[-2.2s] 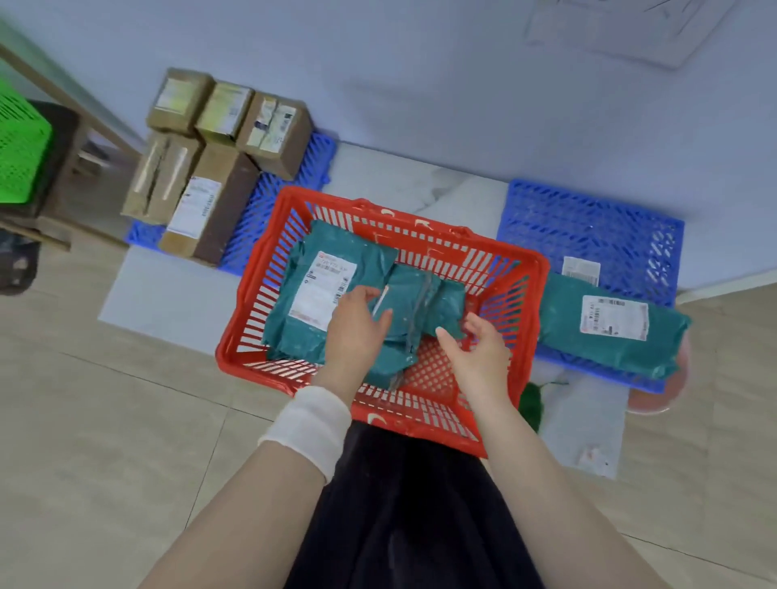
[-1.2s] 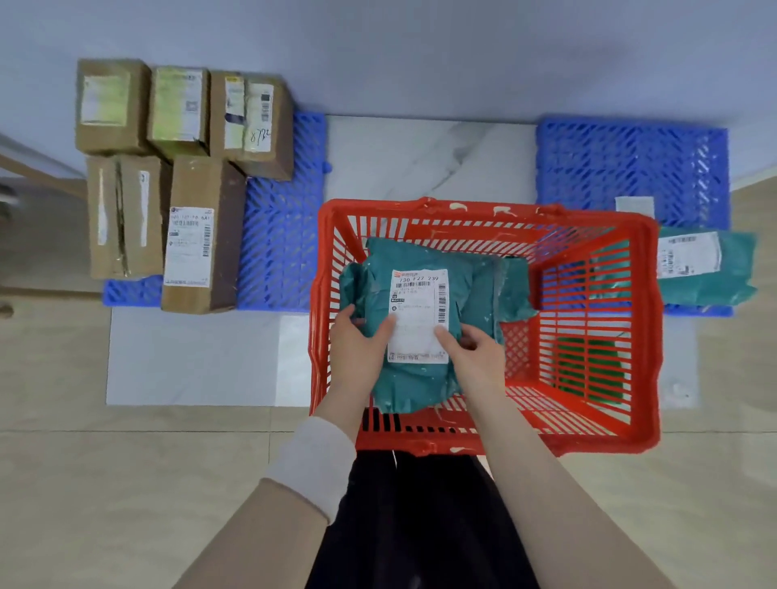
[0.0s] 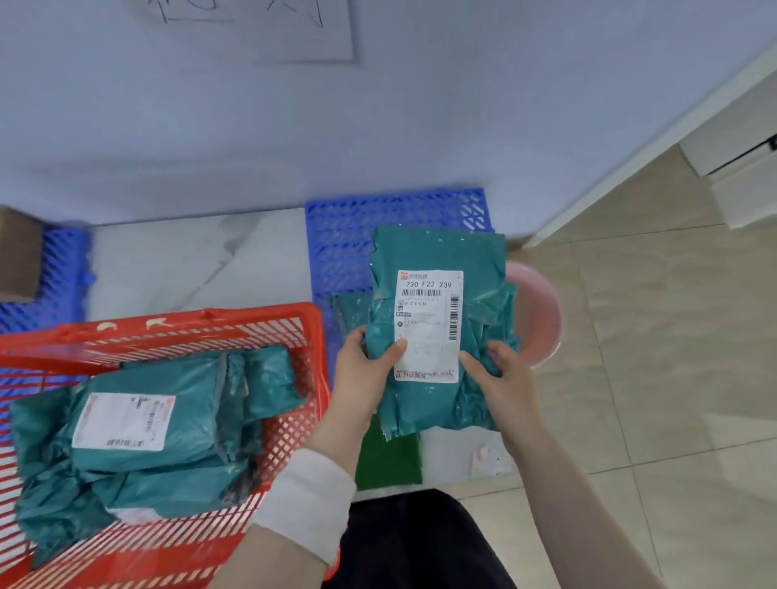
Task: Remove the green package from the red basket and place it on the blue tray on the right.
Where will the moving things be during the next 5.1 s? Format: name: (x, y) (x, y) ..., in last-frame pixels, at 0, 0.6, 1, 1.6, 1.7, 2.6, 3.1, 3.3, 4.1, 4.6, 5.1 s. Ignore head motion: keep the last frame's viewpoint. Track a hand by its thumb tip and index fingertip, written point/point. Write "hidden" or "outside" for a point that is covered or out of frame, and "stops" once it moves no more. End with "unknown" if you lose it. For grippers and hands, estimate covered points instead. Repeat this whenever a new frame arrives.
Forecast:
green mailer package: (435, 325) (464, 232) (460, 231) (468, 222) stops
green mailer package: (152, 415) (152, 415) (152, 415) (152, 415) (152, 415) (152, 415) (151, 413) (143, 418) (270, 439) (374, 348) (422, 277)
left hand: (401, 341)/(385, 329) (444, 242)/(436, 244) (439, 243)/(422, 240) (402, 312)/(390, 291) (385, 337)/(374, 310) (90, 485)/(71, 464) (104, 442)/(84, 431) (90, 446)/(70, 437) (208, 458)/(212, 325) (368, 362)/(358, 346) (409, 269)/(379, 268)
right hand: (455, 353)/(463, 350) (484, 235)/(487, 231) (478, 242)/(498, 232) (437, 321)/(451, 290) (419, 343)/(433, 309) (146, 482)/(202, 436) (171, 423)/(228, 415) (164, 429)/(220, 417) (358, 458)/(385, 413) (470, 297)/(516, 264) (449, 263)/(451, 253)

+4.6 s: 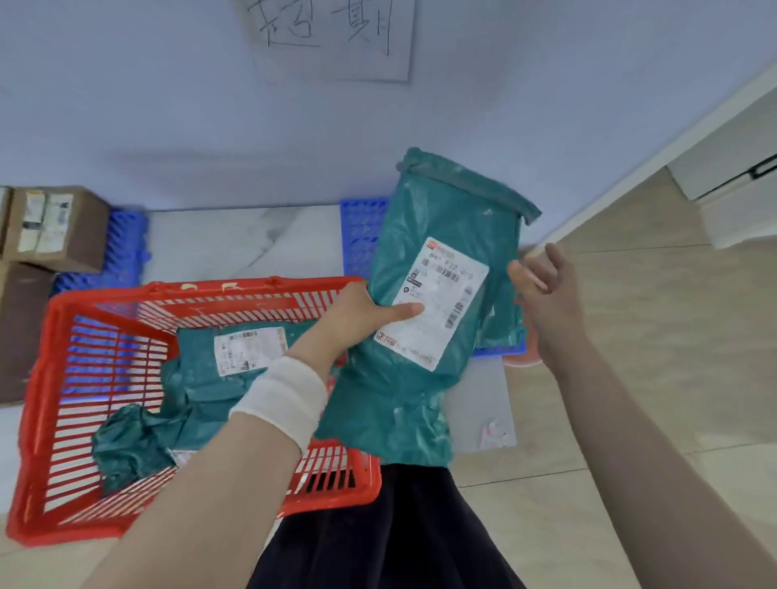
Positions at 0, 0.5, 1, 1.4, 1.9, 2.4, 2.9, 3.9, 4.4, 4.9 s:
green mailer package: (425, 304) (450, 264) (428, 232) (415, 226) stops
green mailer package with scribbled label: (164, 435) (164, 435) (164, 435) (164, 435) (164, 435) (164, 435) (201, 429) (276, 416) (409, 323) (455, 233)
left hand: (422, 312)/(412, 302) (440, 255)/(413, 254) (413, 248)/(393, 244) (408, 240)/(392, 230) (321, 302)/(320, 281) (194, 416)/(186, 389) (195, 450)/(198, 397) (234, 393)/(240, 338) (374, 304)/(351, 288) (426, 246)/(411, 258)
right hand: (504, 264)/(537, 244) (474, 251)/(474, 244) (441, 237)/(446, 239) (444, 232)/(457, 225) (349, 298)/(362, 282) (257, 423)/(289, 398) (214, 457)/(226, 401) (288, 447)/(299, 375) (437, 312)/(475, 253) (446, 251)/(460, 242)

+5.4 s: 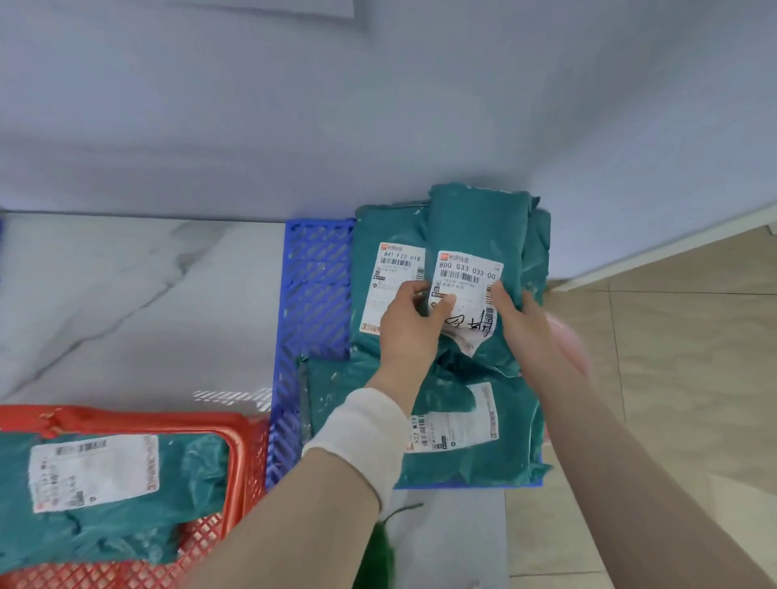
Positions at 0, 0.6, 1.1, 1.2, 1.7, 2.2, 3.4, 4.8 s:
green mailer package with scribbled label: (476, 273) (478, 276) (492, 281) stops
green mailer package: (103, 476) (103, 476) (103, 476) (103, 476) (103, 476) (103, 486) outside (395, 271)
left hand: (449, 293)/(430, 284) (435, 304)/(408, 289) (171, 484)/(187, 425) (65, 528)/(86, 468) outside (5, 511)/(2, 497) outside/(89, 448) (381, 275)/(353, 251)
right hand: (491, 282)/(489, 283) (494, 295)/(551, 279) (226, 485)/(292, 419) (130, 538)/(194, 466) (68, 569)/(162, 514) (92, 519)/(166, 470) outside/(378, 584) (415, 255)/(451, 230)

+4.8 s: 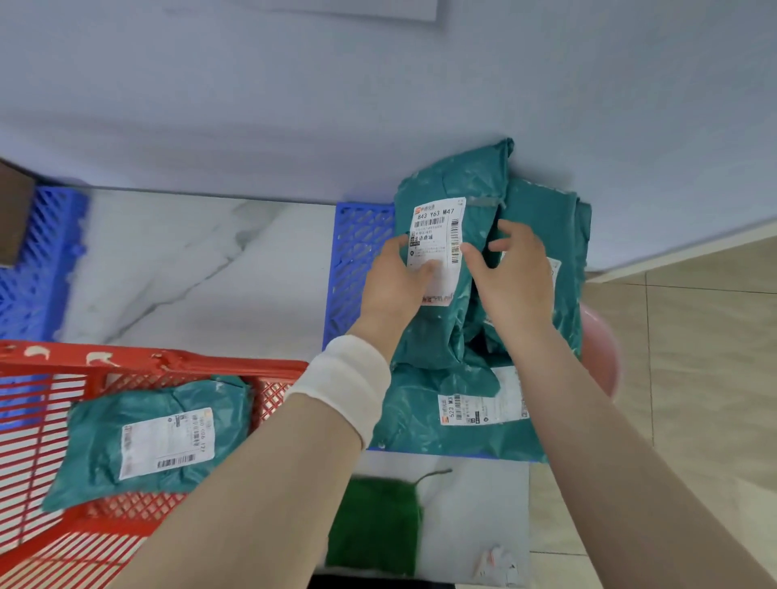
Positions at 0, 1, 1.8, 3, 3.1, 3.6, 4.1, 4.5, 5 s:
green mailer package: (443, 255) (398, 233) stops
green mailer package: (152, 443) (152, 443) (138, 473) (495, 424) (506, 370) (495, 256) (469, 247) (480, 252) (480, 252)
left hand: (431, 258)/(405, 235) (33, 510)/(30, 463) (94, 456)/(76, 420) (458, 461)/(412, 413) (467, 410)/(425, 374) (447, 272)/(428, 266) (428, 265)/(405, 257) (439, 329)/(411, 305) outside/(429, 553)
right hand: (466, 241)/(500, 218) (117, 543)/(177, 499) (165, 471)/(198, 462) (522, 481)/(536, 457) (533, 420)/(544, 400) (519, 270)/(525, 278) (502, 261)/(541, 258) (540, 370)/(578, 354) outside/(507, 567)

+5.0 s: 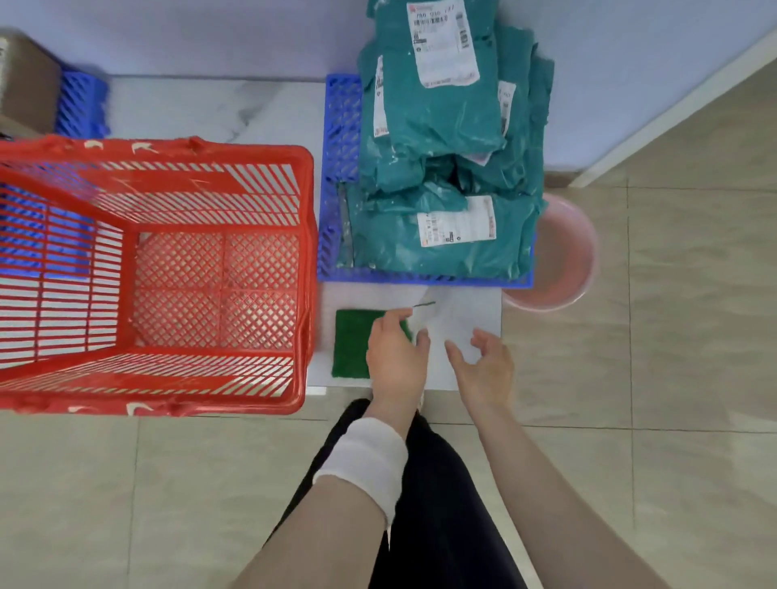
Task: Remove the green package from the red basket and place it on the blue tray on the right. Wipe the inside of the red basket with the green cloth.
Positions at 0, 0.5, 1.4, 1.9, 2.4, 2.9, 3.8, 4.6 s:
green cloth: (361, 342) (361, 342) (412, 446) (160, 311) (46, 69) (85, 149) (117, 155) (133, 137)
left hand: (421, 328)/(408, 309) (355, 359)/(339, 349) (372, 408)/(374, 405) (114, 272)/(123, 263) outside (38, 123)/(60, 145) (34, 121)/(63, 145) (34, 120)/(65, 141)
right hand: (447, 342)/(472, 330) (400, 366)/(426, 356) (443, 420)/(421, 399) (211, 289)/(171, 291) (71, 85)/(73, 63) (81, 144)/(107, 131) (91, 118)/(134, 137) (124, 120)/(175, 126)

